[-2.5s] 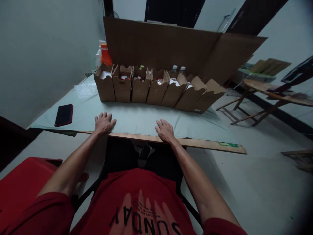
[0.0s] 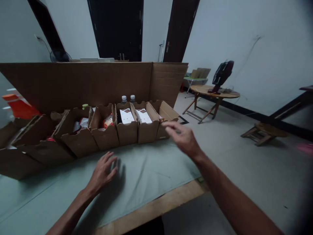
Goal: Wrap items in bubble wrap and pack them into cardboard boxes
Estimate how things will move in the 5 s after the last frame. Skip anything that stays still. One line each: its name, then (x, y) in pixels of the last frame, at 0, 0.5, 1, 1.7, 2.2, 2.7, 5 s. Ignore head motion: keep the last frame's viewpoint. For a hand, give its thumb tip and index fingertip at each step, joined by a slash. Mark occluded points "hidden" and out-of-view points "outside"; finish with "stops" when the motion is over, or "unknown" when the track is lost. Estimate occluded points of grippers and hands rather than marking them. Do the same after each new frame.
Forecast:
small bubble wrap piece: hidden hidden (165, 117) (107, 166) (99, 171) stops
left hand: (114, 167)/(116, 159) (131, 167)/(133, 160) (130, 167)/(133, 159) (107, 167)/(112, 165) (94, 173)/(95, 164) (94, 175)/(97, 165) (89, 191)/(99, 173)
right hand: (165, 129)/(160, 126) (158, 117)/(159, 116) (166, 112)/(166, 113) (137, 146)/(135, 146) (142, 122)/(143, 126) (142, 125)/(143, 126) (107, 115)/(112, 112)

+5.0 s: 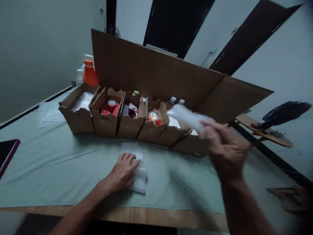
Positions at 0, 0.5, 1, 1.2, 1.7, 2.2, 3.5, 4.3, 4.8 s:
bubble wrap sheet: (188, 119) (133, 179) (133, 179) (133, 179) (133, 179) hidden hidden hidden hidden
bubble wrap sheet: hidden hidden (152, 114) (164, 112) (132, 161) (132, 161) hidden hidden hidden
bubble wrap sheet: hidden hidden hidden hidden hidden (129, 109) (140, 162) stops
bubble wrap sheet: (112, 103) (112, 103) (112, 103) (112, 103) (112, 103) (112, 103) (109, 101) (108, 166) (102, 168)
long bubble wrap strip: (83, 101) (83, 101) (83, 101) (83, 101) (83, 101) (83, 101) (83, 101) (83, 101) (88, 96)
left hand: (131, 176)/(142, 165) (136, 167)/(140, 165) (141, 167)/(139, 163) (129, 156)/(129, 147) (128, 161)/(131, 152) (126, 164)/(129, 150) (109, 155)/(112, 147) (94, 156)/(102, 150) (87, 105)/(87, 104)
right hand: (203, 126)/(195, 121) (164, 125)/(158, 124) (151, 113)/(158, 116) (165, 114)/(164, 113) (139, 132)/(133, 130) (127, 108)/(128, 108) (104, 85)/(108, 88) (114, 172)/(111, 163) (116, 173)/(111, 164)

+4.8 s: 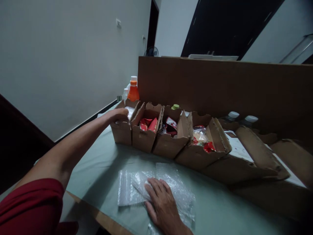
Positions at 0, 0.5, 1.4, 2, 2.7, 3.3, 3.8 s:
long bubble wrap strip: (129, 112) (111, 101) (152, 192) (97, 145) (99, 144) (101, 147) (99, 150)
left hand: (127, 120)/(128, 119) (111, 102)/(114, 102) (138, 199)/(147, 172) (86, 148)/(82, 131) (99, 134)/(96, 122) (100, 130)/(98, 119) (87, 128)/(90, 124)
right hand: (148, 200)/(144, 186) (144, 200)/(143, 187) (166, 217)/(164, 184) (104, 156)/(105, 137) (101, 156)/(101, 150) (105, 157)/(104, 151) (125, 170)/(122, 164)

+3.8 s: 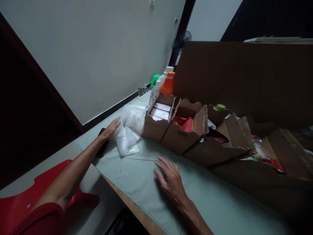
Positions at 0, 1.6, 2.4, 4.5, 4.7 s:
left hand: (120, 121)/(121, 117) (220, 226)/(219, 208) outside outside outside

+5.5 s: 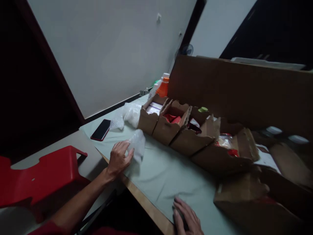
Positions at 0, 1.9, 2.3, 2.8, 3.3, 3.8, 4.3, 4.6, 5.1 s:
long bubble wrap strip: (136, 146) (179, 200) (167, 194) (134, 145) (133, 139) stops
clear bubble wrap strip: (117, 123) (117, 123) (117, 123) (117, 123) (118, 124) (114, 109) (173, 193) (184, 211) (181, 210)
left hand: (131, 148)/(131, 145) (146, 169)/(147, 162) (143, 168)/(149, 163) (135, 148)/(139, 138) (117, 128)/(120, 122) (114, 108)/(115, 108) (171, 179)/(167, 179) (157, 180)/(159, 171) (168, 214)/(175, 195)

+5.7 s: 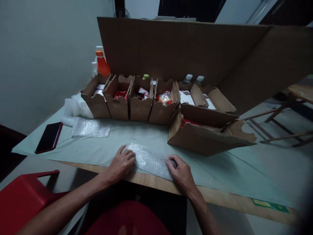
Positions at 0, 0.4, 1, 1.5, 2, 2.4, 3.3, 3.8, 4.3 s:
clear bubble wrap strip: (149, 161) (151, 161) (151, 152) (151, 151) (150, 151) (149, 158) (162, 172) (201, 186) (195, 130)
left hand: (130, 161)/(135, 162) (137, 142)/(146, 139) (141, 164)/(145, 157) (143, 164)/(147, 154) (141, 159)/(144, 151) (140, 161)/(144, 153) (154, 174)/(157, 155) (185, 139)/(194, 138) (181, 143)/(190, 142)
right hand: (167, 160)/(166, 159) (158, 178)/(156, 166) (164, 174)/(164, 163) (155, 167)/(150, 163) (155, 166)/(151, 159) (154, 169)/(152, 159) (165, 174)/(163, 168) (213, 186)/(208, 180) (201, 129)/(200, 129)

